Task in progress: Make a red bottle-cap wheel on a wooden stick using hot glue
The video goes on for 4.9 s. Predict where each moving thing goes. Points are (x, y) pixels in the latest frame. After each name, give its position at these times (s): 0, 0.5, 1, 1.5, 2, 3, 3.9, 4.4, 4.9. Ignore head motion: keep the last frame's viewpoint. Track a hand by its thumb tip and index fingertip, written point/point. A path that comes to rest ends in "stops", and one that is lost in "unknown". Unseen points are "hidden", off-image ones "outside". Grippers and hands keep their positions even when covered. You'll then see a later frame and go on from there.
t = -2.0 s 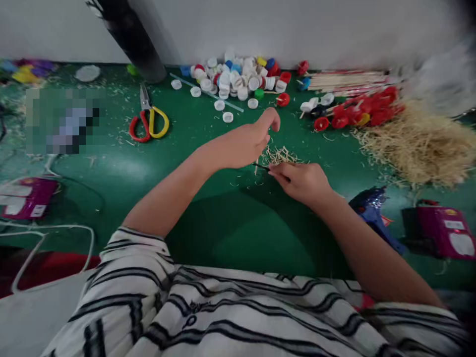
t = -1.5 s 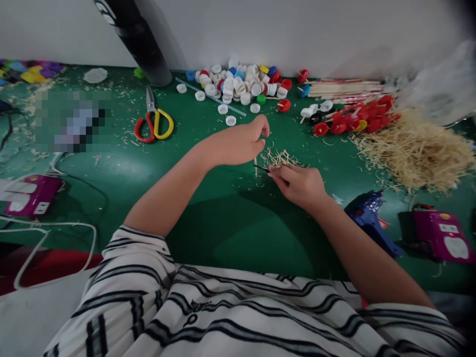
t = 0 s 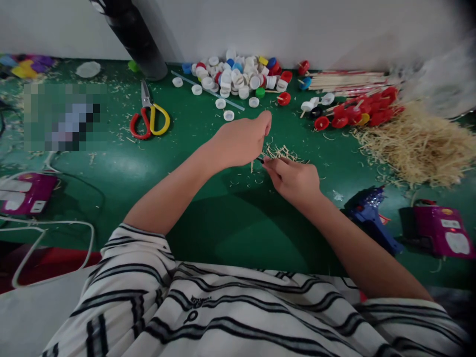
small black craft knife: (263, 162) (265, 161) (264, 164) (263, 161) (261, 164) (262, 161) (263, 164) (260, 172) (264, 162)
right hand: (267, 164)/(266, 164) (269, 165)/(269, 168) (267, 166)/(269, 165) (262, 164)/(267, 166) (262, 168)/(267, 169) (264, 166)/(270, 168) (265, 168)/(270, 168) (265, 176)/(268, 178) (266, 165)/(271, 167)

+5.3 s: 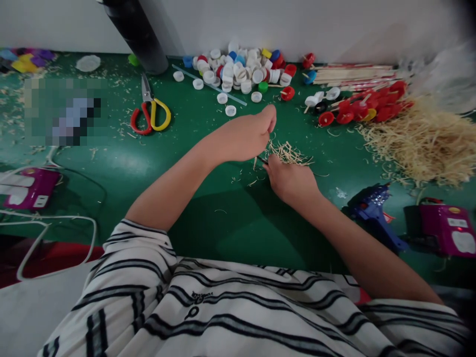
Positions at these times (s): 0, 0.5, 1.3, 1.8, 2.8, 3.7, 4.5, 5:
small black craft knife: (264, 162) (261, 167) (262, 171) (263, 168) (262, 172) (261, 172) (270, 177) (268, 171)
left hand: (263, 135)/(270, 132) (262, 138)/(268, 133) (261, 139)/(266, 131) (260, 140)/(264, 131) (258, 141)/(263, 128) (261, 144)/(264, 132) (271, 148)/(279, 135) (265, 142)/(272, 122)
right hand: (266, 167)/(272, 168) (264, 171)/(270, 172) (273, 179)/(271, 179) (270, 172)/(274, 174) (273, 180)/(273, 179) (271, 177)/(270, 175) (278, 183)/(278, 182) (280, 178)/(270, 169)

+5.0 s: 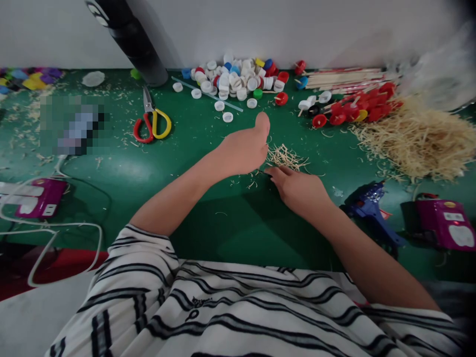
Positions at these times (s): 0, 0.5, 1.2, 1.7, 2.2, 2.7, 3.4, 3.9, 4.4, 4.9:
thin wooden stick: hidden hidden hidden (261, 171) (260, 166) (255, 157) (256, 162) (253, 158) (252, 161) (259, 170)
small black craft knife: (266, 174) (267, 179) (273, 175) (269, 174) (270, 177) (271, 179) (272, 177) (275, 177) (274, 179) (275, 171)
left hand: (262, 146)/(267, 126) (264, 147)/(270, 125) (267, 146)/(275, 129) (266, 144)/(273, 143) (265, 145)/(272, 143) (263, 140)/(267, 136) (264, 140)/(267, 142) (256, 139)/(249, 141) (259, 142)/(257, 146) (279, 148)/(253, 157)

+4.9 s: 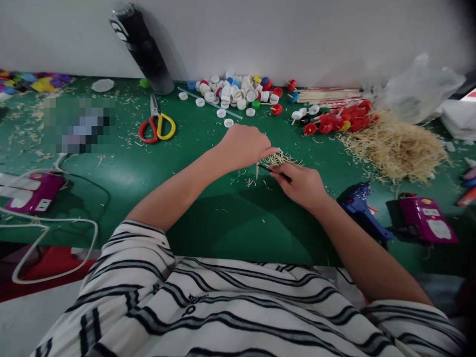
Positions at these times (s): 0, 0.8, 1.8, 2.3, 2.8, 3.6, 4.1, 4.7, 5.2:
left hand: (276, 149)/(252, 158) (279, 151)/(255, 161) (275, 151)/(255, 161) (274, 155)/(257, 163) (273, 154)/(256, 163) (270, 153)/(252, 160) (271, 153)/(252, 160) (273, 160)/(256, 164) (267, 154)/(255, 159)

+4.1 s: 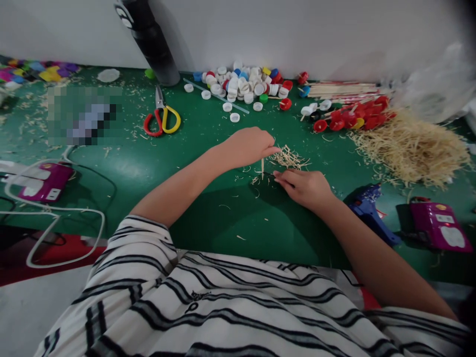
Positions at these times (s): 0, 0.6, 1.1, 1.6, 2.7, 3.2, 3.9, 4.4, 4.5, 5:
small black craft knife: (273, 176) (276, 165) (273, 162) (272, 164) (269, 168) (269, 163) (268, 168) (268, 175) (269, 174) (268, 164)
left hand: (277, 151)/(257, 156) (279, 157)/(261, 161) (273, 151)/(260, 156) (274, 142)/(262, 155) (279, 140)/(262, 152) (278, 143)/(262, 152) (277, 142)/(260, 153) (277, 142)/(258, 153) (278, 143)/(260, 153) (277, 151)/(263, 155)
right hand: (277, 180)/(274, 179) (276, 171)/(279, 176) (274, 165)/(274, 168) (276, 166)/(274, 169) (273, 171)/(272, 170) (274, 166)/(273, 168) (273, 172)/(272, 171) (275, 179)/(271, 176) (275, 176)/(272, 174) (274, 166)/(274, 168)

